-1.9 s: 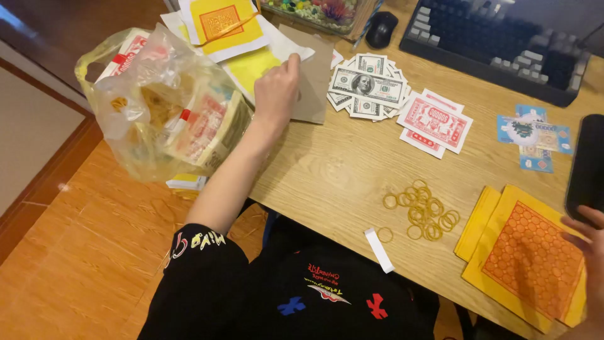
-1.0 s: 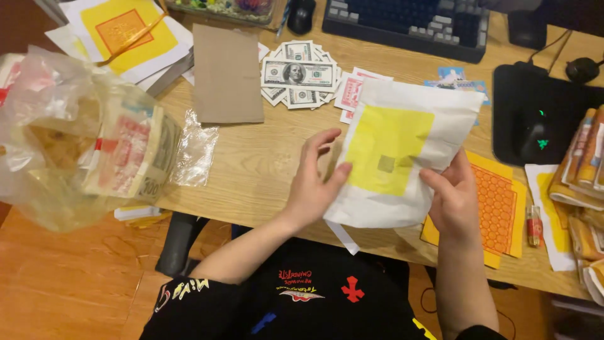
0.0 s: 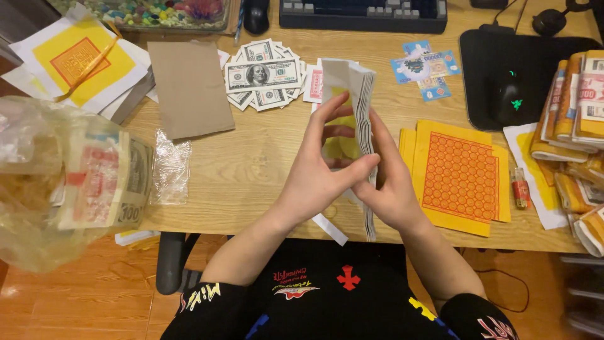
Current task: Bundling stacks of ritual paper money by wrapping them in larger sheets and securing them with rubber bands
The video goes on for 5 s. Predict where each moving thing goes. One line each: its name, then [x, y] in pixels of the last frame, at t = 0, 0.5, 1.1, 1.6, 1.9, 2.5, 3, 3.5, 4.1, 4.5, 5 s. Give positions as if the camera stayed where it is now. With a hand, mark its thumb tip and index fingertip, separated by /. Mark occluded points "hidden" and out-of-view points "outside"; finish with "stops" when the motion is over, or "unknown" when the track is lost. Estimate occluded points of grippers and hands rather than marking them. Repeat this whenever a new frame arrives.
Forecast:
stack of white joss paper with yellow square: [359, 142] [363, 143] [357, 139] [347, 133] [378, 140] [416, 119] [261, 166] [264, 162] [259, 170] stops
stack of white joss paper with yellow square: hidden hidden hidden hidden [305, 151] [257, 165] [259, 214] stops
white and yellow sheet with orange print: [81, 62] [81, 62] [81, 62] [81, 62] [81, 62] [81, 62] [81, 62] [81, 62] [81, 62] [83, 72] [131, 95]
left hand: [373, 160]/[348, 97] [369, 160]/[346, 98] [369, 155]/[342, 101] [351, 150]/[339, 100] [289, 133]/[285, 95] [233, 148]/[246, 124] [225, 136]/[228, 143] [221, 144]/[194, 121] [146, 92]/[147, 88] [142, 65]/[134, 67] [170, 66]/[172, 65]
right hand: [350, 170]/[369, 112] [365, 169]/[375, 114] [358, 162]/[369, 113] [356, 166]/[358, 106] [397, 158]/[401, 127] [449, 142]/[450, 104] [272, 196]/[234, 183] [272, 202]/[253, 182] [280, 201]/[267, 173] [287, 196]/[275, 173] [289, 192]/[279, 171]

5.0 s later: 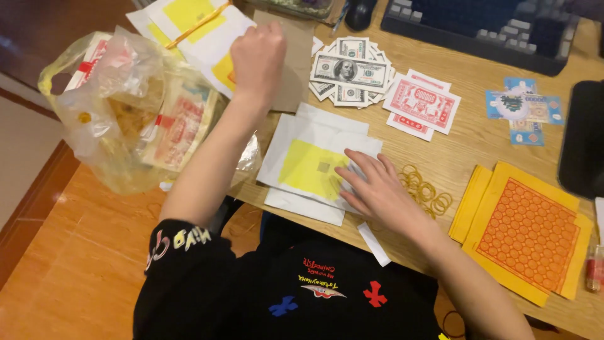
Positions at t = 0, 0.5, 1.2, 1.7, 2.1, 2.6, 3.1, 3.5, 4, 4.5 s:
stack of white joss paper with yellow square: [193, 24] [193, 24] [193, 24] [194, 21] [197, 18] [196, 14] [195, 15] [186, 19] [222, 15] [476, 137]
white and yellow sheet with orange print: [231, 61] [209, 179] [137, 232] stops
left hand: [268, 43]/[270, 42] [192, 200]/[189, 202] [263, 103]/[273, 90] [183, 31]/[179, 33] [172, 21]/[173, 21] [176, 34]/[173, 37] [203, 36]/[198, 29] [197, 31]/[189, 16] [253, 98]/[220, 61] [382, 163]/[376, 111]
right hand: [343, 194]/[339, 171] [346, 190]/[344, 169] [346, 193]/[340, 171] [345, 192]/[343, 169] [346, 192]/[344, 170] [344, 193]/[342, 171] [342, 194]/[339, 174] [339, 195]/[337, 177] [377, 167]/[364, 150] [493, 167]/[516, 136]

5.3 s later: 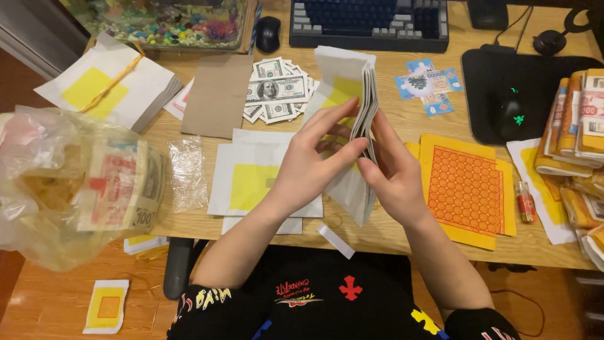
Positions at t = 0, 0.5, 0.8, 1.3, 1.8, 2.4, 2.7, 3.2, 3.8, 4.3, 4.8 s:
stack of white joss paper with yellow square: [351, 127] [356, 129] [355, 130] [353, 128] [354, 126] [430, 123] [430, 119] [265, 167] [265, 175] stops
stack of white joss paper with yellow square: hidden hidden hidden hidden hidden [278, 169] [259, 178] [255, 223] stops
left hand: [365, 143]/[355, 98] [363, 142]/[355, 98] [362, 141]/[354, 101] [362, 140]/[353, 98] [345, 138]/[345, 102] [246, 150]/[250, 117] [229, 163]/[235, 139] [201, 133]/[233, 147] [205, 144]/[190, 125] [153, 106]/[161, 87] [151, 102]/[139, 78]
right hand: [359, 158]/[375, 107] [359, 156]/[379, 105] [361, 155]/[379, 104] [361, 154]/[372, 107] [359, 154]/[373, 106] [453, 143]/[464, 104] [451, 137]/[460, 97] [268, 207]/[244, 180] [271, 219]/[261, 198] [276, 217]/[267, 198] [276, 215]/[264, 197]

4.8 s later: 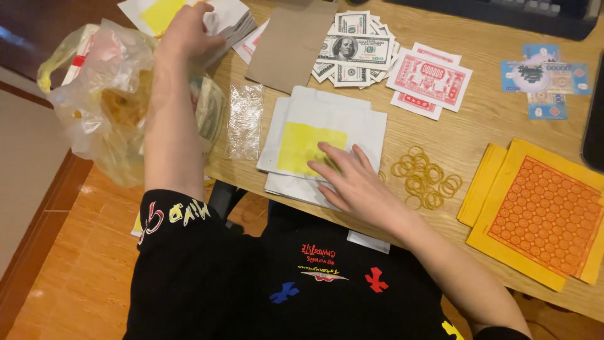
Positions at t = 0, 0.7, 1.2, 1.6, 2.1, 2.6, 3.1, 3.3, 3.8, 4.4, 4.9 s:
stack of white joss paper with yellow square: [189, 19] [187, 22] [189, 21] [188, 21] [206, 19] [395, 92] [495, 117] [489, 144] [474, 156] [469, 152] [464, 149]
left hand: [219, 38]/[212, 9] [218, 36]/[208, 26] [215, 37]/[209, 29] [206, 35]/[205, 33] [213, 5]/[210, 3] [349, 48]/[356, 41] [467, 185]/[462, 121] [479, 182]/[478, 118] [469, 164]/[471, 105] [471, 163]/[469, 108] [469, 162]/[469, 110]
right hand: [321, 188]/[313, 166] [321, 188]/[313, 171] [321, 190]/[314, 172] [321, 190]/[313, 173] [324, 181]/[316, 162] [388, 140]/[422, 92] [494, 165]/[491, 92] [491, 176]/[495, 115] [466, 174]/[487, 123] [477, 167]/[483, 120] [470, 167]/[484, 123]

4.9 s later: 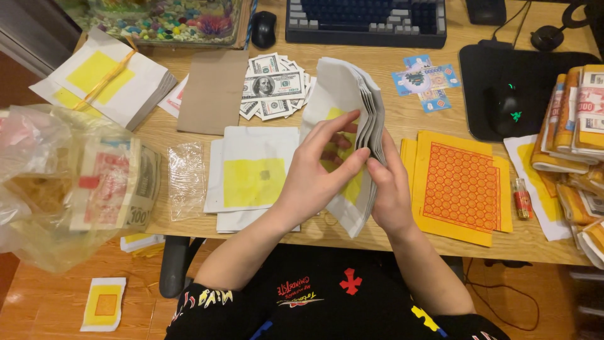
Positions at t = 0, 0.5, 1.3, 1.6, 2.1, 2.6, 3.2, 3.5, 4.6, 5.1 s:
stack of white joss paper with yellow square: [354, 142] [347, 133] [414, 127] [275, 147] [263, 165] [262, 171] [255, 177] stops
stack of white joss paper with yellow square: hidden hidden [262, 173] [258, 218] stops
left hand: [368, 153]/[357, 112] [358, 155]/[354, 118] [233, 148]/[234, 127] [191, 119]/[224, 143] [215, 160]/[213, 168] [287, 155]/[282, 135] [282, 165]/[280, 143] [279, 167]/[277, 144] [96, 91]/[63, 95] [121, 94]/[95, 87]
right hand: [375, 157]/[376, 120] [365, 157]/[368, 114] [444, 136]/[454, 106] [285, 176]/[256, 150] [270, 206]/[266, 175] [279, 200]/[273, 185] [440, 165]/[445, 150] [435, 173]/[442, 153] stops

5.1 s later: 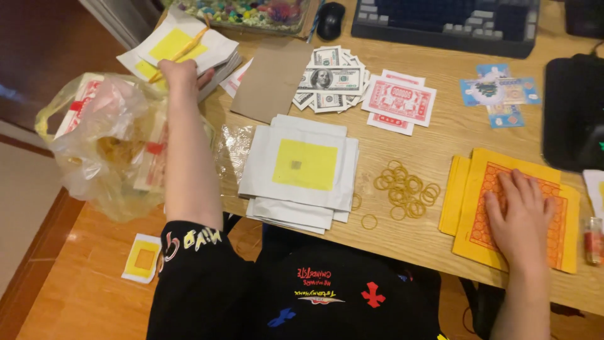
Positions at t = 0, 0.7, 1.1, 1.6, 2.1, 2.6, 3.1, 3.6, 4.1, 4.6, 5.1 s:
stack of white joss paper with yellow square: [181, 49] [283, 90] [435, 186] [440, 154] [418, 158] [422, 168] [421, 167] [422, 167] [421, 168] [422, 165] [412, 158]
left hand: [189, 69]/[169, 60] [272, 85]/[246, 41] [383, 209]/[401, 152] [462, 228]/[454, 174] [440, 175]/[441, 135] [439, 178]/[435, 134] [437, 175]/[436, 133] [438, 178]/[435, 133] [438, 178]/[436, 130] [433, 177]/[435, 136] [418, 178]/[428, 152]
right hand: [489, 195]/[501, 175] [480, 187]/[465, 165] [470, 190]/[453, 166] [429, 195]/[474, 144] [407, 193]/[457, 132] [427, 186]/[464, 133] [441, 185]/[461, 135] [440, 185]/[459, 133] [437, 185]/[456, 133] stops

